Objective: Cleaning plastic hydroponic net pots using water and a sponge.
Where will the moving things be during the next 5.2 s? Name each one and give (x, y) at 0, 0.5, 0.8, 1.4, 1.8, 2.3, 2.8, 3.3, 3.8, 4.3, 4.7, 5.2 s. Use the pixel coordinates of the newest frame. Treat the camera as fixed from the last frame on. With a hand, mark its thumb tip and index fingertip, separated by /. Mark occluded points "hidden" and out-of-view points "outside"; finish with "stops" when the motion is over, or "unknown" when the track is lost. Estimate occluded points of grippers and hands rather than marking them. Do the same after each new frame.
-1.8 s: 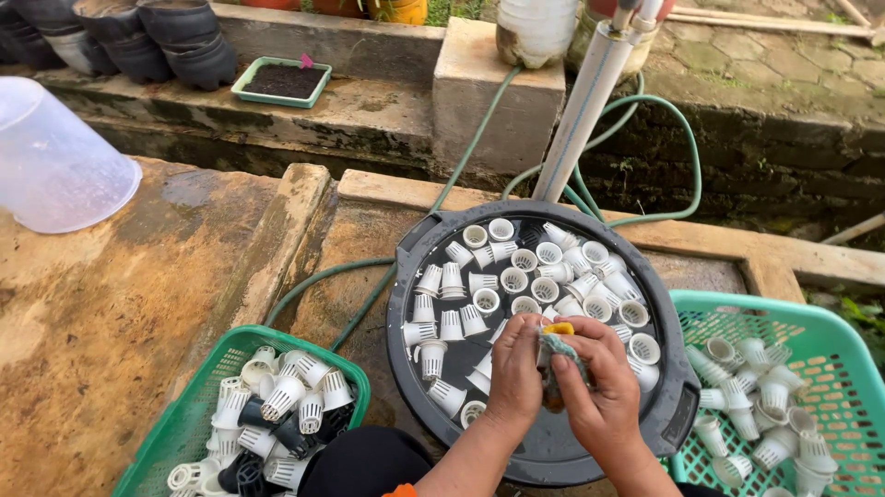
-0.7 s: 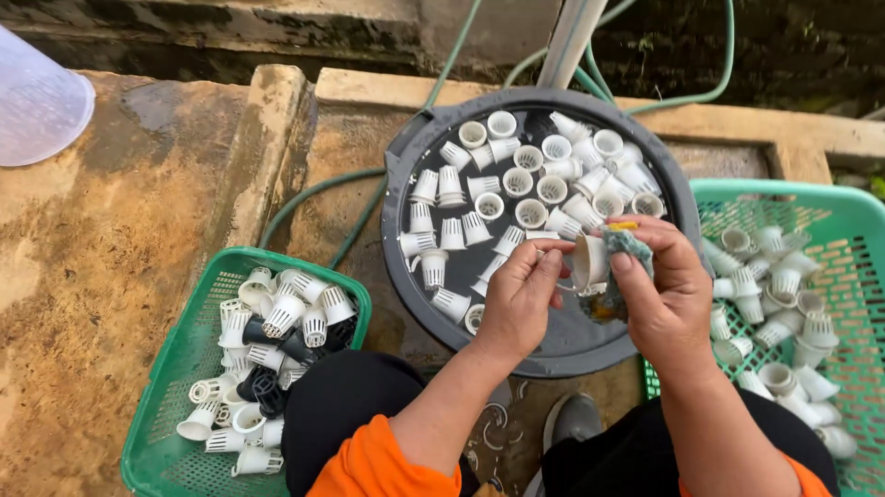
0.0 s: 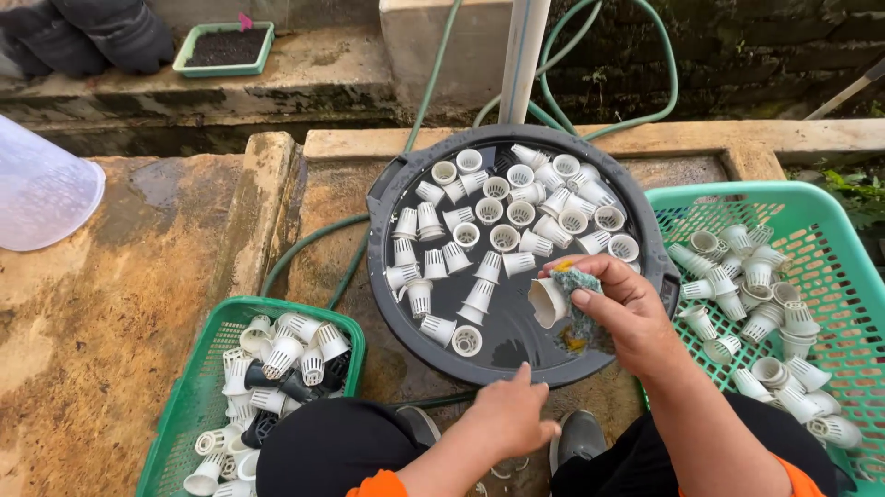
green and yellow sponge: (577, 301) (585, 310) (615, 309) outside outside outside (807, 412) (796, 316) (621, 248) (488, 300) (476, 302) (504, 315)
white net pot with broken rim: (549, 301) (556, 305) (592, 309) outside hidden hidden hidden hidden hidden hidden hidden hidden
white slotted net pot: hidden hidden hidden hidden hidden hidden hidden (486, 305) (485, 272) (461, 278) (461, 282) (474, 272)
left hand: (556, 434)/(538, 392) (559, 386)/(572, 379) (560, 425)/(574, 420) (525, 407)/(537, 393) (540, 430)/(534, 400) (468, 276)/(473, 285) (488, 301)/(469, 290) (497, 296)/(476, 286) (458, 243)/(492, 249) (442, 244)/(452, 251) (453, 240)/(449, 244) (462, 249)/(461, 246)
right hand: (575, 298)/(569, 278) (596, 288)/(581, 269) (640, 285)/(617, 267) outside outside outside (804, 398)/(814, 381) (803, 301)/(803, 281) (619, 250)/(614, 210) (478, 314)/(477, 292) (477, 326)/(460, 310) (500, 302)/(486, 290)

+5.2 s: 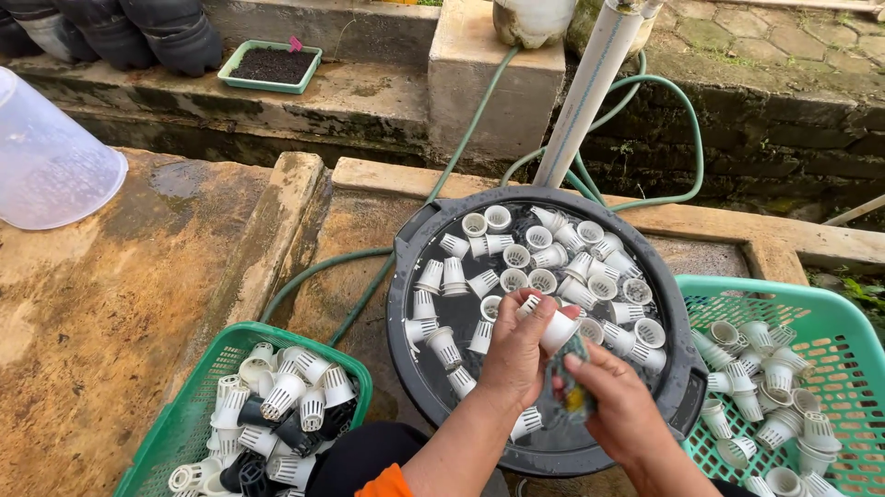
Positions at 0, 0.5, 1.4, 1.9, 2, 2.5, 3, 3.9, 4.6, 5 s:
green and yellow sponge: (573, 376) (583, 373) (564, 364) (571, 363) (603, 353) (612, 305) (587, 326) (571, 324) hidden hidden
white slotted net pot: (550, 326) (556, 332) (549, 345) (535, 328) (535, 329) (575, 345) (574, 341) (530, 343) (513, 344) (527, 356)
left hand: (543, 301)/(537, 296) (526, 297)/(534, 299) (549, 304)/(543, 296) (510, 295)/(539, 304) (508, 296)/(542, 304) (603, 347)/(572, 294) (588, 356)/(568, 292) (515, 333)/(527, 333) (511, 324)/(507, 321) (512, 341)/(522, 343)
right hand: (571, 361)/(555, 346) (582, 361)/(560, 346) (552, 383)/(539, 368) (584, 375)/(559, 353) (614, 358)/(594, 335) (628, 336)/(616, 294) (613, 356)/(589, 325) (573, 337)/(574, 319) (517, 373)/(515, 344) (534, 382)/(522, 368)

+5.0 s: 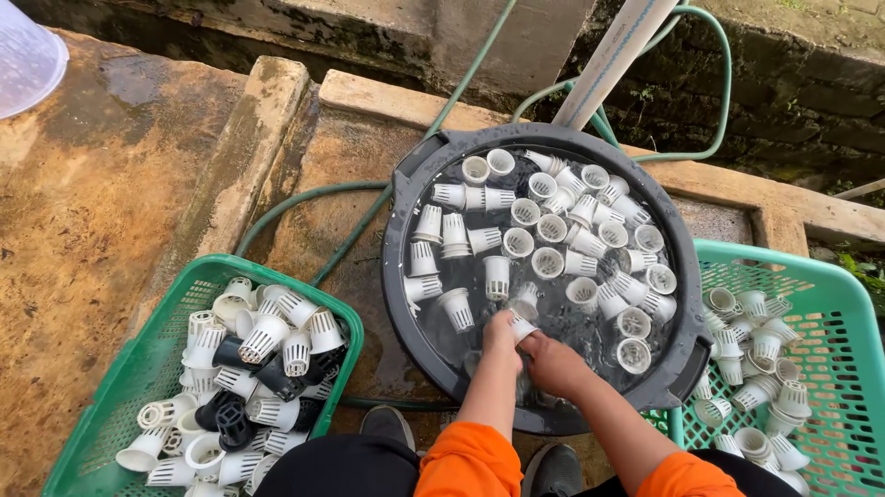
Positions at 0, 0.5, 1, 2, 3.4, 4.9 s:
green and yellow sponge: hidden hidden hidden hidden (527, 299) (548, 299)
white slotted net pot: (521, 329) (524, 330) (532, 320) (517, 316) (514, 312) (514, 306)
left hand: (506, 311)/(516, 313) (520, 309)/(515, 303) (519, 299)/(526, 300) (513, 288)/(511, 294) (509, 299)/(517, 304) (492, 305)/(523, 308)
right hand: (530, 362)/(518, 346) (541, 356)/(525, 344) (537, 342)/(536, 339) (538, 354)/(510, 336) (541, 334)/(517, 306) (557, 297)/(552, 291)

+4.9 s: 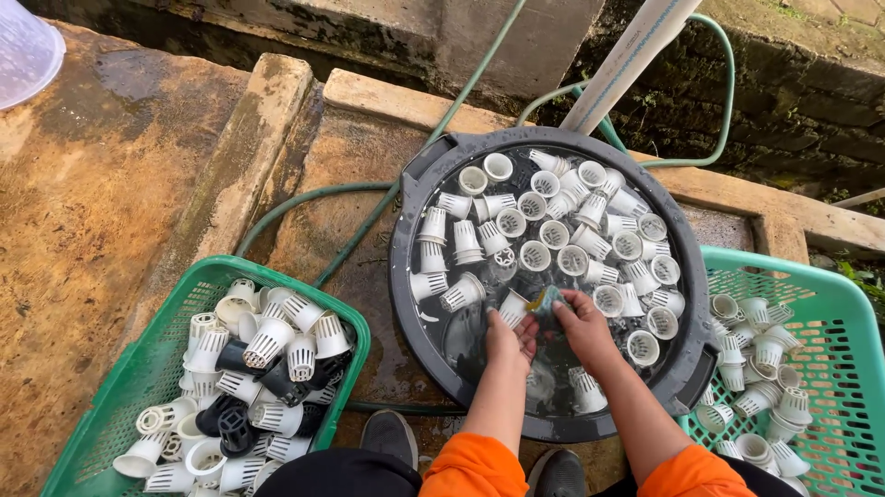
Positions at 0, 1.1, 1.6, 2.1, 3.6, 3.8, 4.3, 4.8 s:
green and yellow sponge: (548, 305) hidden (578, 362) (657, 361) (663, 348) (685, 334) (661, 332) (673, 316)
white slotted net pot: (513, 311) (388, 304) hidden hidden hidden hidden hidden hidden
white slotted net pot: hidden hidden hidden (616, 369) (618, 341) (615, 346) (611, 323) (609, 334)
left hand: (491, 309)/(522, 313) (396, 310)/(383, 298) (324, 328)/(324, 336) (643, 369)/(613, 333) (624, 338)/(601, 315) (605, 324)/(612, 324) (601, 327)/(600, 306) (592, 320)/(598, 311)
right hand: (557, 303)/(552, 297) (568, 405)/(579, 377) (593, 362)/(593, 352) (682, 361)/(661, 355) (689, 326)/(670, 323) (726, 320)/(710, 313) (670, 349)/(673, 313) (671, 337)/(678, 311)

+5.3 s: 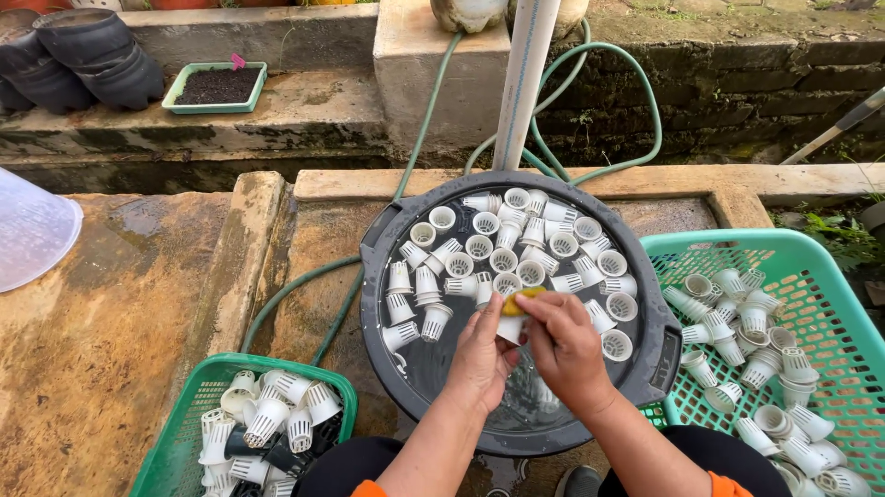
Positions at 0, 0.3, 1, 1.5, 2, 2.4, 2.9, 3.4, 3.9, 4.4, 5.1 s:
green and yellow sponge: (523, 300) (510, 308) (526, 297) (530, 295) (537, 295) (564, 309) (523, 294) (518, 354) (518, 340) (519, 327) (515, 292)
white slotted net pot: (509, 326) (498, 321) (511, 319) (508, 325) (513, 315) (491, 306) (500, 308) (489, 309) (499, 310) (484, 323) (484, 296)
left hand: (493, 296)/(508, 307) (478, 298)/(500, 303) (494, 297)/(516, 308) (491, 303)/(513, 315) (535, 324)/(523, 296) (500, 295)/(482, 291) (481, 289)/(500, 296) (471, 284)/(485, 291) (481, 284)/(499, 288) (471, 288)/(483, 290) (484, 292)/(485, 301)
right hand: (532, 319)/(523, 299) (516, 328)/(505, 311) (534, 316)/(527, 303) (539, 310)/(531, 298) (539, 319)/(540, 296) (570, 296)/(569, 284) (527, 328)/(512, 306) (516, 353)/(497, 314) (512, 332)/(510, 316) (517, 357)/(486, 328) (526, 339)/(499, 301)

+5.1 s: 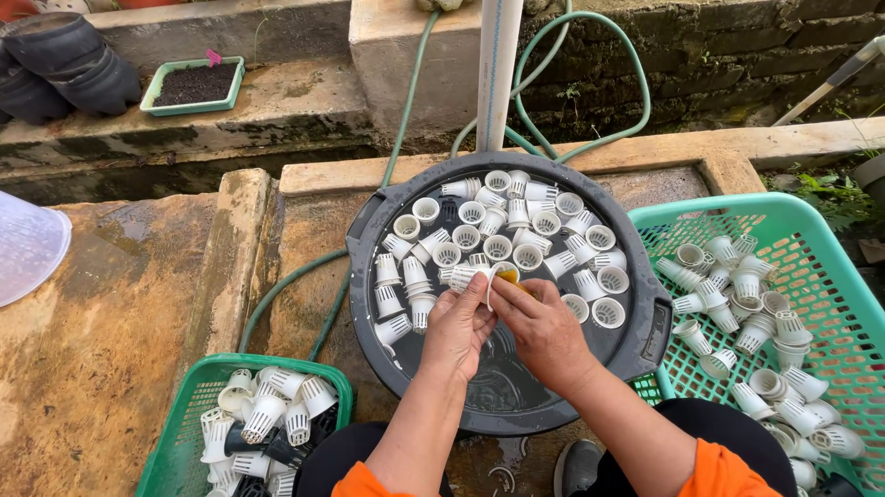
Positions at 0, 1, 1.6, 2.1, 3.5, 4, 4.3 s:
green and yellow sponge: (506, 277) (543, 299) (538, 291) (526, 357) (559, 279) (550, 291) hidden
white slotted net pot: (476, 283) (480, 296) (482, 299) (502, 349) (502, 306) (481, 302) (389, 312)
left hand: (475, 279)/(477, 288) (453, 278)/(484, 282) (492, 293)/(467, 277) (500, 342)/(483, 326) (481, 297)/(487, 283) (462, 297)/(461, 284) (374, 314)/(362, 303)
right hand: (520, 324)/(490, 287) (541, 313)/(526, 280) (547, 308)/(530, 286) (543, 355)/(526, 346) (533, 274)/(537, 287) (526, 278)/(532, 299) (546, 335)/(524, 318)

